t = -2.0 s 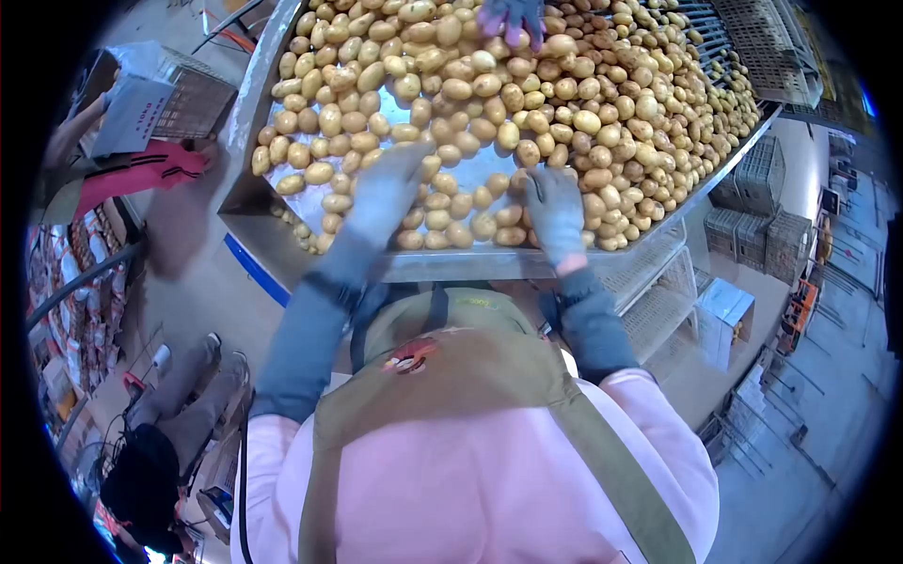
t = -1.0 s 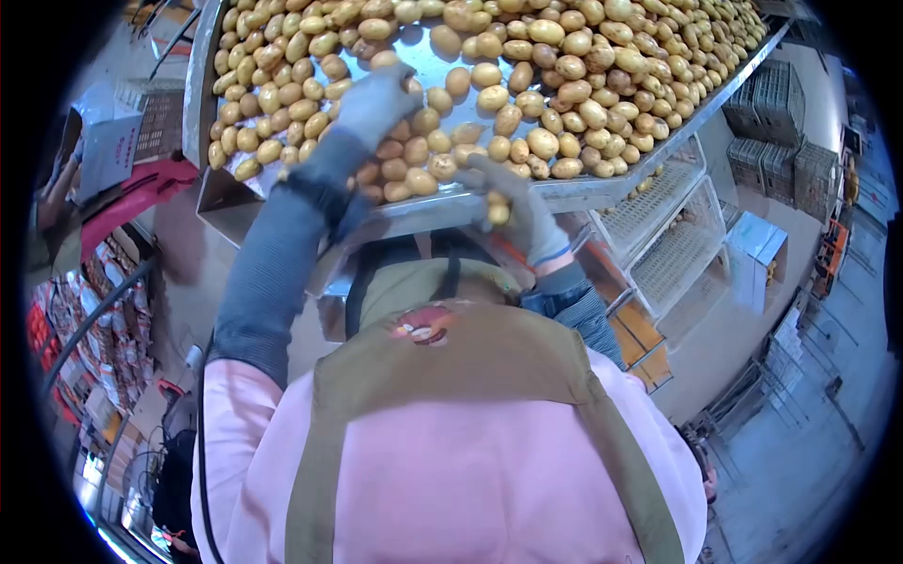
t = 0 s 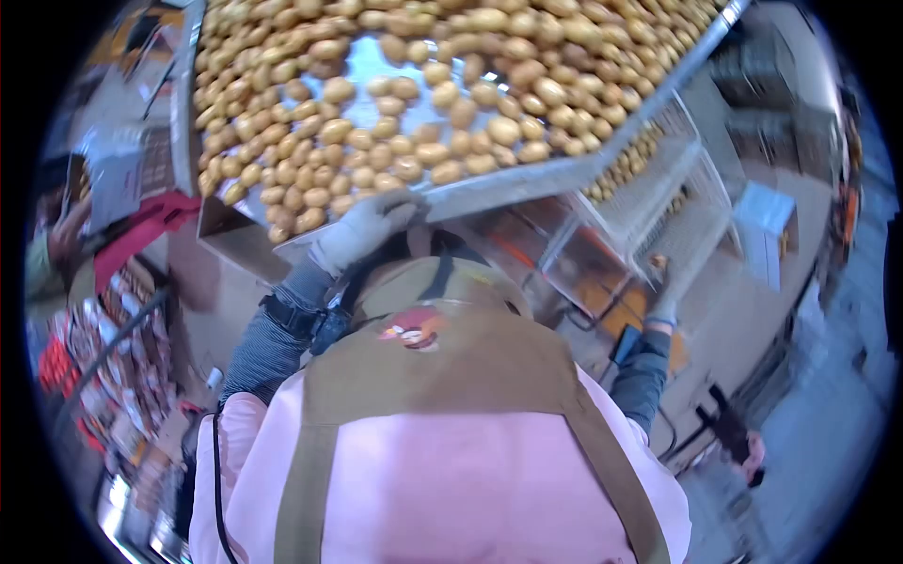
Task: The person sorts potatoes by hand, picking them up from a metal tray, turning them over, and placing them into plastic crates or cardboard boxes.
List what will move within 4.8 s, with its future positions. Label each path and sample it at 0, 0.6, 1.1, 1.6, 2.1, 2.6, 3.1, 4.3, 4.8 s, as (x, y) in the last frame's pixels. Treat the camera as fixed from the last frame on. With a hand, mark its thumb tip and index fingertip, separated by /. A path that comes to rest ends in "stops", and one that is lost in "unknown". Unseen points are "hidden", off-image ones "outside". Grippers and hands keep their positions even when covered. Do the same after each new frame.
handful of yellow potatoes: hidden hidden hidden hidden hidden hidden hidden (428, 113) (650, 192)
left hand: (412, 213)/(423, 203) (294, 235)/(297, 225) (276, 157)/(273, 150) (255, 99)/(252, 99) (301, 51)/(292, 20) (310, 68)/(315, 47) (352, 119)/(353, 104) (383, 27)/(381, 20) (323, 126)/(326, 103)
right hand: (656, 264)/(662, 255) (382, 76)/(385, 44) (313, 64)/(305, 42) (290, 70)/(289, 61) outside (359, 119)/(348, 104) (381, 106)/(380, 101) (469, 74)/(411, 79) (668, 184)/(653, 173)

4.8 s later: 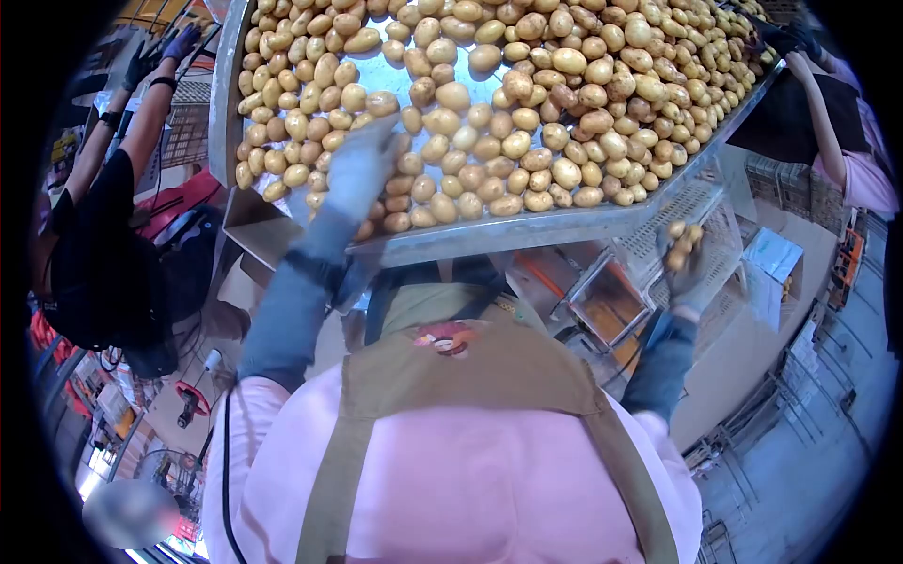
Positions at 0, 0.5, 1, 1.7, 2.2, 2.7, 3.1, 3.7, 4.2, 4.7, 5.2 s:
handful of yellow potatoes: (681, 244) (495, 205) (540, 217) (634, 233) (682, 245) (620, 296) (671, 396) (673, 304) hidden hidden hidden
left hand: (394, 141)/(399, 117) (470, 177)/(474, 152) (524, 188)/(516, 162) (565, 110)/(575, 84) (653, 113)/(646, 88) (635, 273)/(646, 249) (602, 271)/(604, 254) (541, 266)/(548, 250) (390, 265)/(388, 254) (359, 207)/(362, 197) outside
right hand: (699, 239)/(686, 227) (497, 197)/(491, 179) (549, 206)/(549, 171) (590, 191)/(579, 178) (709, 249)/(681, 218) (643, 278)/(633, 261) (689, 388)/(682, 379) (673, 309)/(676, 296) (524, 202)/(539, 157) (386, 105)/(384, 101) (521, 153)/(521, 139)

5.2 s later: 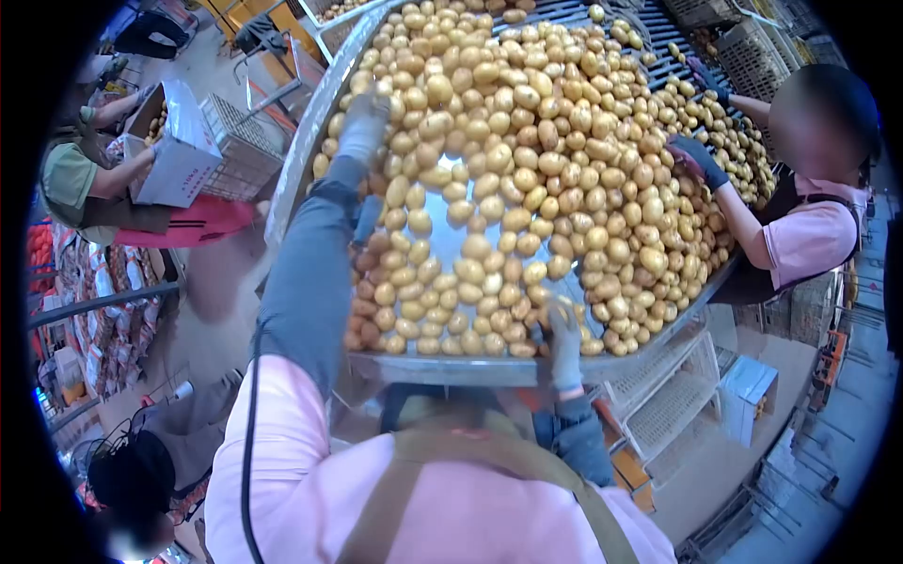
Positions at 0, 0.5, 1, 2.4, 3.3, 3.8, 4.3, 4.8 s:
handful of round potatoes: hidden (569, 318) (551, 320) (562, 334) (619, 376) (628, 435) (638, 454) (675, 418)
handful of brownish potatoes: hidden hidden hidden hidden (575, 271) (595, 398) (614, 414) (611, 421)
left hand: (389, 97)/(384, 86) (500, 214)/(491, 178) (527, 242)/(523, 219) (569, 230)/(567, 220) (587, 275)/(604, 246) (623, 393)/(615, 389) (630, 409)/(616, 414) (626, 413)/(608, 418)
right hand: (550, 313)/(551, 300) (581, 315)/(568, 309) (550, 306)/(548, 290) (543, 333)/(560, 311) (616, 370)/(629, 343) (650, 425)/(637, 409) (666, 446)/(648, 426) (697, 412)/(688, 403)

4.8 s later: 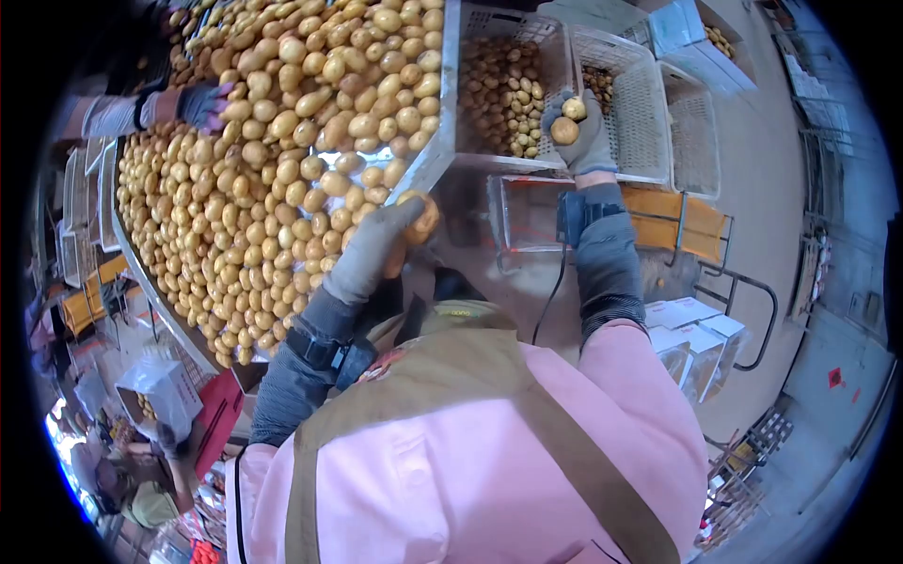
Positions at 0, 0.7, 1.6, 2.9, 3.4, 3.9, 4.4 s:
handful of brownish potatoes: (418, 223) (507, 250) (501, 239) (414, 182) hidden hidden hidden
left hand: (411, 202)/(426, 220) (522, 220)/(512, 255) (443, 258)/(452, 230) (265, 302)/(279, 289) (293, 317)/(303, 307) (305, 375)/(306, 378) (306, 386)/(304, 389)
right hand: (582, 91)/(559, 95) (605, 237)/(585, 218) (508, 221)/(488, 211) (401, 193)/(404, 173) (321, 208)/(307, 190) (235, 251)/(221, 247) (208, 301)/(191, 301)

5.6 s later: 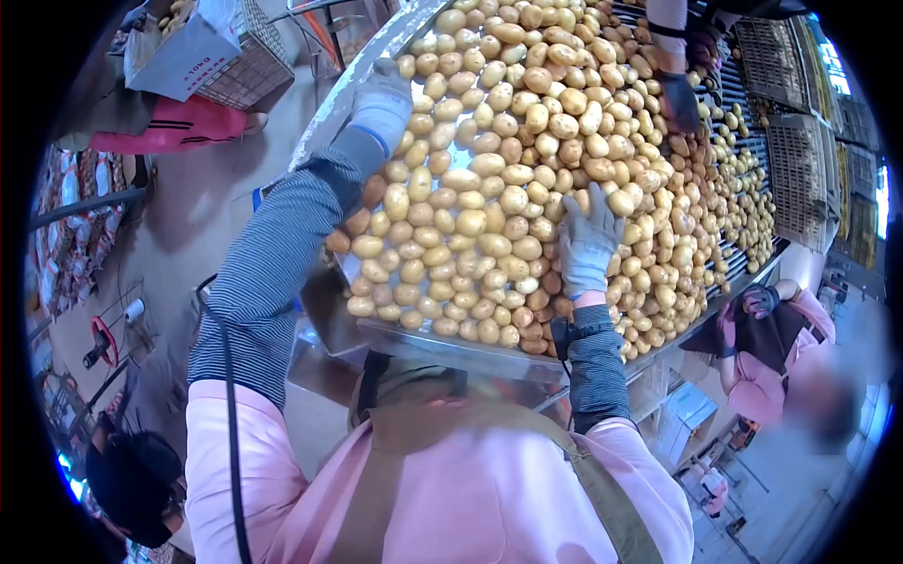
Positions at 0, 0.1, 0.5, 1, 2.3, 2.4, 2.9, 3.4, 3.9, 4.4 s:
round tan potato: hidden hidden hidden (524, 254) (545, 408) (560, 410) (567, 404) (588, 429) hidden hidden
small yellow potato: hidden hidden hidden hidden (546, 363) (536, 365) (517, 376) (498, 387) (474, 379) (474, 374)
left hand: (389, 96)/(387, 82) (389, 91)/(386, 80) (491, 224)/(499, 196) (426, 48)/(433, 33) (556, 349)/(558, 351) (548, 350)/(548, 355) (568, 412)/(566, 394) (520, 373)/(522, 368) (487, 361)/(490, 370) (487, 363)/(487, 361)
right hand: (566, 222)/(567, 200) (565, 225)/(569, 206) (510, 235)/(498, 224) (515, 252)/(513, 236) (557, 391)/(538, 371) (566, 412)/(557, 386) (587, 393)/(555, 406) (596, 427)/(587, 419) (627, 360)/(632, 349) (628, 317)/(643, 316)

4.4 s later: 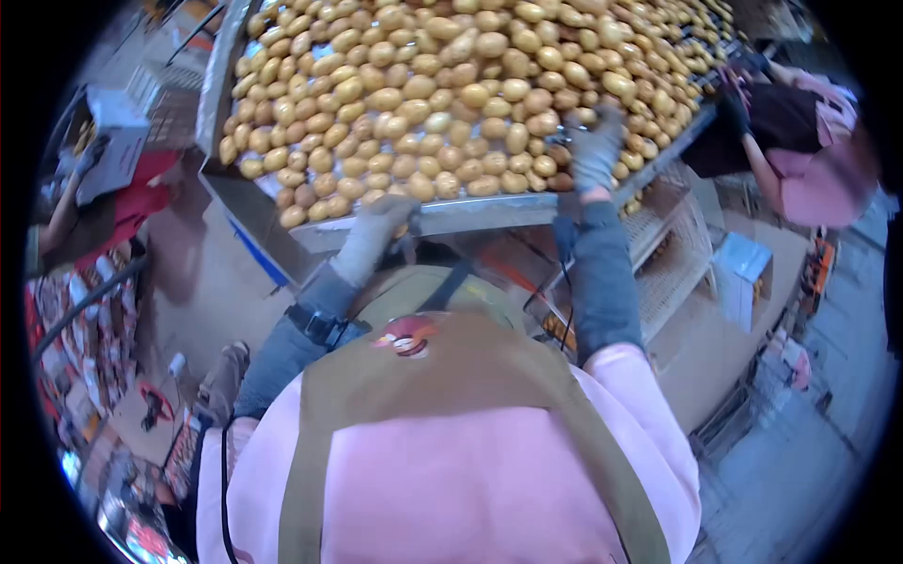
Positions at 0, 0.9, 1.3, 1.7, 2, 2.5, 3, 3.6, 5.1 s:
small yellow potato: hidden hidden (615, 271) (596, 296) hidden hidden hidden hidden hidden
small yellow potato: hidden hidden hidden hidden hidden hidden hidden (241, 145) (466, 231)
left hand: (408, 209)/(415, 211) (374, 221)/(384, 220) (276, 220)/(282, 213) (269, 200)/(264, 196) (272, 202)/(265, 194) (251, 184)/(253, 172) (219, 175)/(235, 167) (250, 143)/(234, 142) (431, 218)/(447, 176)
right hand: (574, 112)/(594, 107) (480, 155)/(473, 139) (603, 267)/(620, 254) (598, 283)/(592, 289) (607, 247)/(602, 250) (324, 213)/(304, 179) (260, 199)/(241, 170) (288, 95)/(272, 78) (461, 183)/(438, 183)

